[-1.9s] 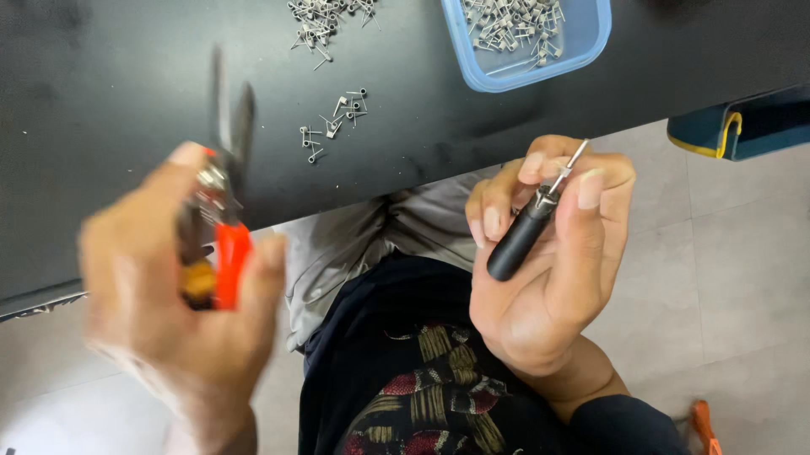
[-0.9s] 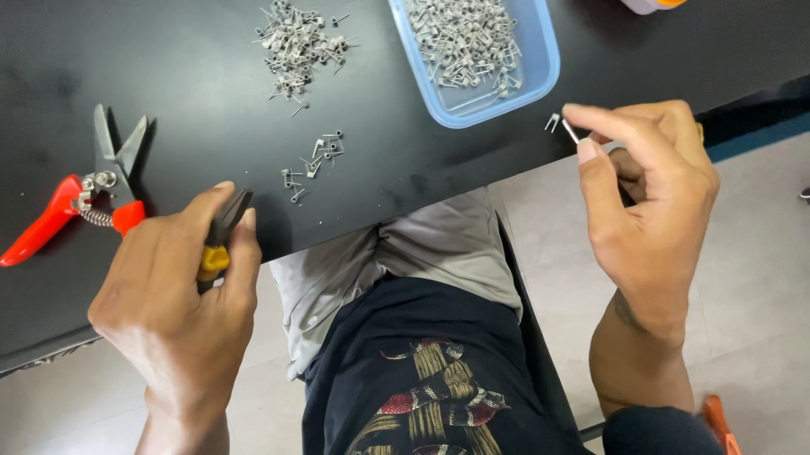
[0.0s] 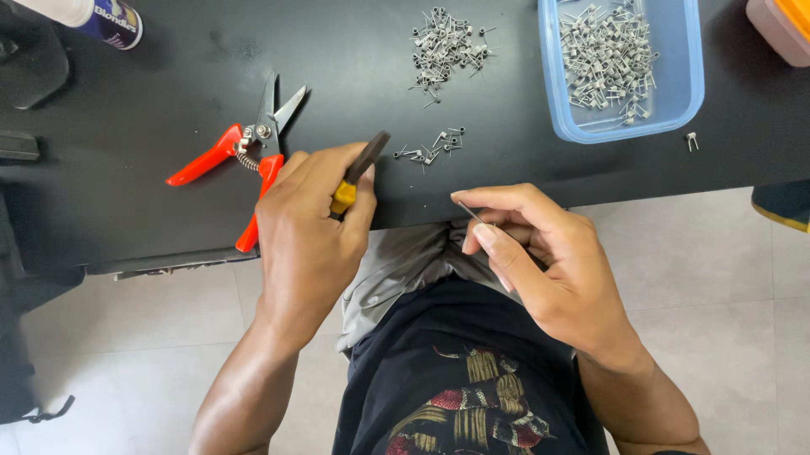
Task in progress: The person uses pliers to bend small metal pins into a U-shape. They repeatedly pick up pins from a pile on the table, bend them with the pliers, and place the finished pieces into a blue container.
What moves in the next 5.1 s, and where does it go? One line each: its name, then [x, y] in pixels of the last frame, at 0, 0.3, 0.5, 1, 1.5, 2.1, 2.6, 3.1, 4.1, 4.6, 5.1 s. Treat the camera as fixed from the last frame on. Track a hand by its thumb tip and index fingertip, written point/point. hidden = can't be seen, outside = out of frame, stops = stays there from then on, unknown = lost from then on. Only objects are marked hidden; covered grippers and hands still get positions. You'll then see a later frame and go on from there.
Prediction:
yellow-handled pliers: [347, 190] [379, 175] [379, 202] [423, 244] [443, 252] [449, 293] [458, 276] [478, 255] [470, 239] [399, 183] [379, 201]
black-handled metal rod tool: [496, 238] [487, 225] [486, 227] [560, 231] [570, 243] [559, 265] [590, 256] [591, 252] [611, 238] [586, 174] [482, 217]
small coiled metal pin: hidden hidden [450, 192] [513, 187] [520, 189] [546, 236] [577, 214] [584, 219] [601, 222] hidden hidden
left hand: [364, 170]/[373, 160] [396, 160]/[392, 152] [438, 198]/[438, 198] [444, 235]/[457, 182] [452, 235]/[473, 184] [460, 273]/[486, 226] [462, 253]/[496, 216] [483, 233]/[537, 200] [458, 225]/[524, 197] [412, 170]/[410, 152] [429, 194]/[426, 199]
right hand: [481, 234]/[458, 205] [470, 222]/[450, 194] [477, 215]/[476, 214] [521, 186]/[530, 182] [532, 188]/[535, 185] [562, 249]/[571, 235] [609, 236]/[587, 215] [605, 227]/[605, 224] [625, 214]/[624, 224] [587, 163]/[590, 123] [472, 211]/[453, 176]

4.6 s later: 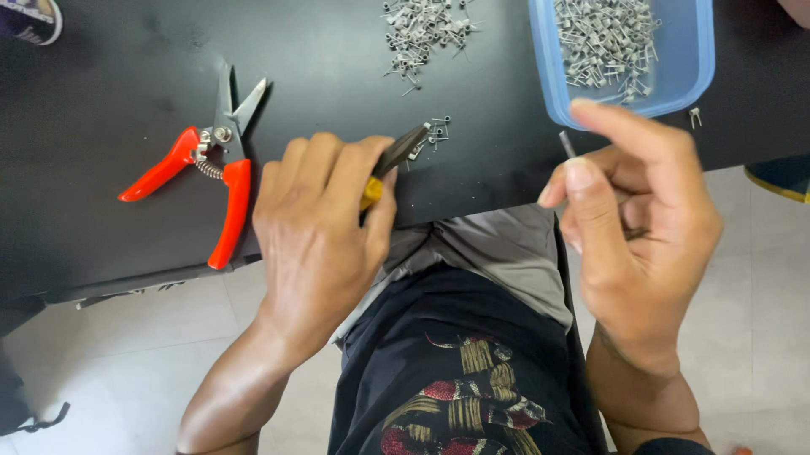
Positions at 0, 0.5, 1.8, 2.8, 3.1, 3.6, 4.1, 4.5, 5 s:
yellow-handled pliers: [375, 185] [352, 211] [426, 266] [441, 254] [444, 259] [432, 251] [429, 259] [385, 169] [386, 168]
black-handled metal rod tool: [576, 171] [465, 223] [566, 237] [558, 260] [572, 270] [568, 245] [587, 240] [581, 160] [475, 190]
small coiled metal pin: hidden [421, 194] [546, 204] [551, 225] [565, 233] [563, 218] [578, 225] hidden hidden
left hand: [388, 169]/[384, 150] [406, 202]/[403, 206] [445, 239]/[481, 205] [439, 237]/[496, 207] [433, 234]/[509, 209] [422, 230]/[492, 194] [409, 240]/[476, 202] [399, 154]/[388, 144] [373, 174]/[382, 152]
right hand: [577, 159]/[580, 114] [454, 217]/[433, 178] [555, 216]/[556, 190] [577, 234]/[575, 222] [584, 236]/[579, 230] [586, 208]/[588, 211] [612, 217]/[611, 223] [587, 150]/[597, 90] [475, 181]/[451, 145]

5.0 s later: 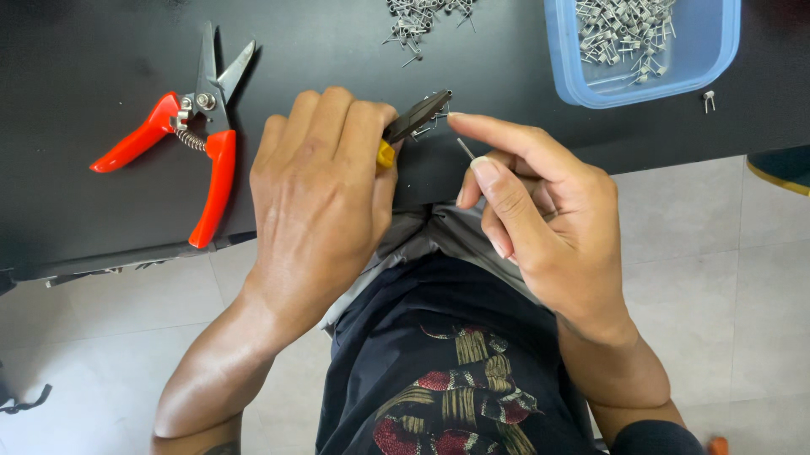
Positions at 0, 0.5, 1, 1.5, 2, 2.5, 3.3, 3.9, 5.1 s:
yellow-handled pliers: [387, 148] [398, 151] [379, 194] [433, 266] [431, 231] [448, 269] [435, 252] [448, 234] [387, 178]
black-handled metal rod tool: [483, 172] [485, 178] [487, 203] [528, 211] [576, 212] [569, 227] [585, 230] [594, 252] [652, 156]
small coiled metal pin: hidden hidden [448, 164] [493, 173] [527, 169] [559, 196] [583, 190] [584, 214] hidden
left hand: [372, 154]/[383, 130] [395, 143]/[397, 130] [436, 165]/[430, 160] [460, 205]/[470, 184] [440, 208]/[477, 157] [449, 230]/[492, 191] [433, 230]/[488, 193] [432, 210]/[524, 183] [402, 154]/[416, 130]
right hand: [485, 162]/[458, 123] [486, 172]/[458, 132] [485, 192]/[458, 162] [517, 186]/[491, 163] [538, 166]/[540, 156] [568, 196]/[582, 180] [607, 208]/[606, 189] [608, 215]/[596, 211] [677, 118]/[703, 49]

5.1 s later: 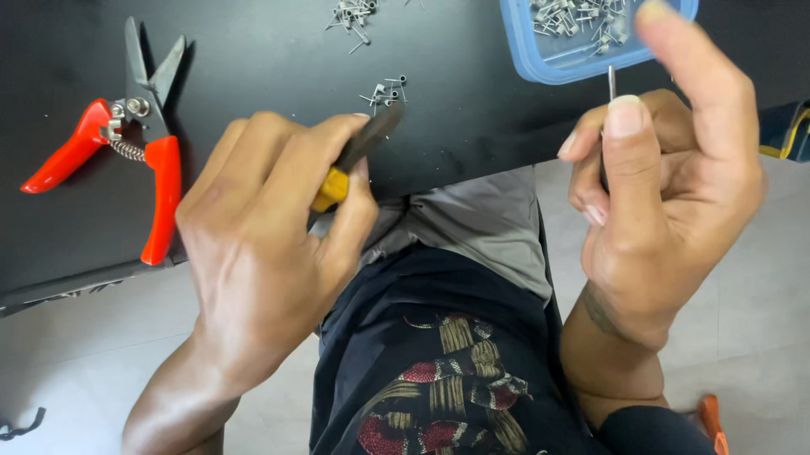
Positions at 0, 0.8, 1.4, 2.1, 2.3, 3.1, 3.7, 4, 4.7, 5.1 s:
yellow-handled pliers: [335, 182] [386, 242] [394, 230] [417, 247] [424, 265] [402, 245] [408, 232] [409, 244] [396, 248] [336, 135]
black-handled metal rod tool: [607, 139] [495, 233] [548, 207] [558, 216] [554, 218] [549, 213] [541, 228] [563, 229] [559, 216] [616, 105]
small coiled metal pin: hidden [443, 198] [496, 161] [512, 171] [532, 183] [542, 177] [537, 193] [550, 195] [548, 198] [614, 34]
left hand: [349, 155]/[360, 129] [408, 192]/[418, 206] [409, 205]/[431, 149] [424, 215]/[452, 163] [437, 231]/[465, 181] [408, 230]/[448, 184] [414, 206]/[473, 169] [409, 218]/[473, 187] [390, 217]/[453, 178] [351, 119]/[355, 88]
right hand: [628, 99]/[652, 21] [484, 203]/[431, 181] [505, 162]/[512, 146] [525, 181]/[531, 152] [536, 192]/[536, 169] [574, 195]/[565, 174] [558, 197]/[558, 189] [565, 182]/[543, 208] [579, 183]/[580, 194] [630, 81]/[631, 14]

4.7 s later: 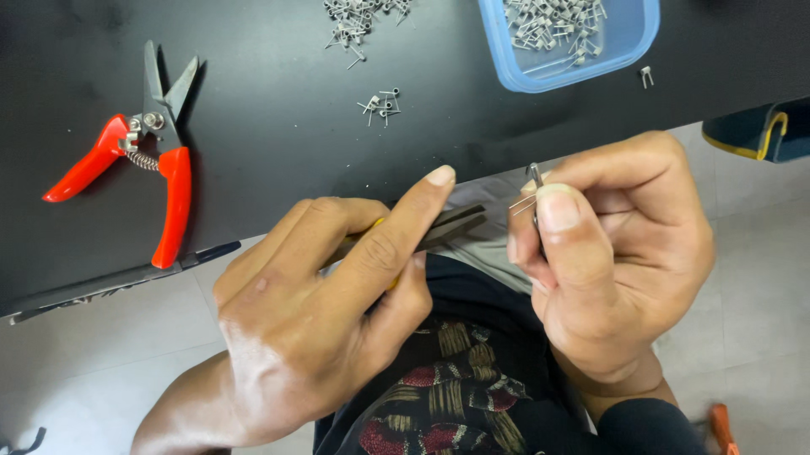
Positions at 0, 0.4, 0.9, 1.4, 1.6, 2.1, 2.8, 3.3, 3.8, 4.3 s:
yellow-handled pliers: [390, 246] [335, 146] [333, 184] [362, 205] [390, 224] [408, 257] [403, 253] [403, 235] [405, 265] [396, 242]
black-handled metal rod tool: [538, 215] [589, 114] [459, 196] [524, 195] [526, 198] [526, 208] [514, 219] [524, 227] [546, 229] [545, 220]
small coiled metal pin: [528, 198] [583, 51] hidden hidden hidden hidden hidden hidden hidden hidden
small coiled metal pin: hidden hidden [403, 168] [464, 157] [473, 162] [504, 177] [503, 181] [518, 193] [538, 200] [536, 203]
left hand: [385, 218]/[439, 181] [349, 131]/[353, 103] [392, 160]/[388, 167] [409, 187]/[401, 123] [402, 198]/[422, 144] [411, 218]/[433, 173] [421, 223]/[432, 174] [418, 212]/[459, 174] [424, 226]/[460, 190] [395, 220]/[453, 181]
right hand: [554, 184]/[557, 194] [598, 92]/[599, 33] [429, 184]/[435, 179] [481, 158]/[478, 145] [480, 161]/[494, 151] [513, 179]/[514, 161] [528, 195]/[521, 181] [540, 200]/[543, 195] [553, 186]/[529, 208] [565, 184]/[569, 193]

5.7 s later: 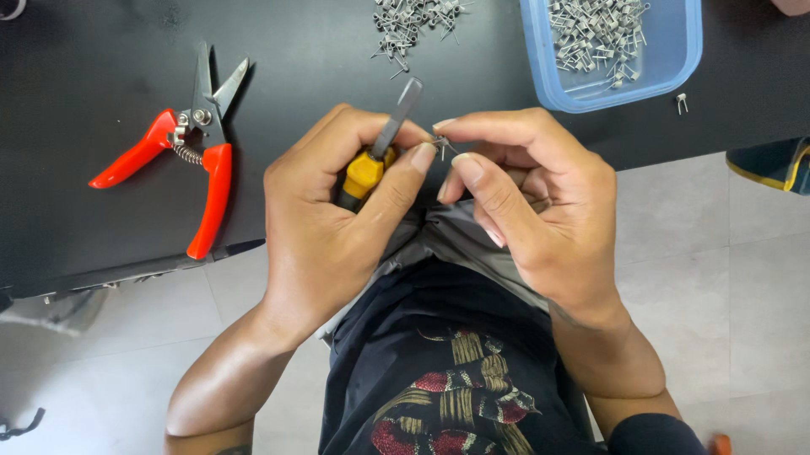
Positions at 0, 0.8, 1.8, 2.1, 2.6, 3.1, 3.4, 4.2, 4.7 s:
yellow-handled pliers: [367, 169] [434, 233] [429, 263] [434, 233] [444, 281] [428, 238] [423, 257] [383, 189] [431, 225]
black-handled metal rod tool: [475, 174] [568, 211] [558, 224] [553, 235] [580, 241] [568, 220] [576, 222] [489, 205] [572, 209]
small coiled metal pin: [442, 143] [521, 165] [549, 187] [549, 204] [573, 211] [558, 191] [569, 198] hidden hidden
small coiled metal pin: hidden hidden hidden hidden hidden hidden hidden [456, 175] [524, 166]
left hand: [422, 148]/[420, 160] [445, 208]/[466, 154] [441, 230]/[470, 187] [440, 221]/[492, 181] [464, 256]/[502, 210] [415, 216]/[488, 176] [416, 221]/[472, 183] [442, 173]/[444, 179] [447, 205]/[469, 148]
right hand: [465, 160]/[447, 131] [533, 178]/[547, 156] [580, 207]/[558, 187] [578, 215]/[573, 207] [595, 203]/[568, 218] [569, 197]/[562, 193] [603, 189]/[595, 198] [476, 196]/[486, 187] [529, 163]/[547, 156]

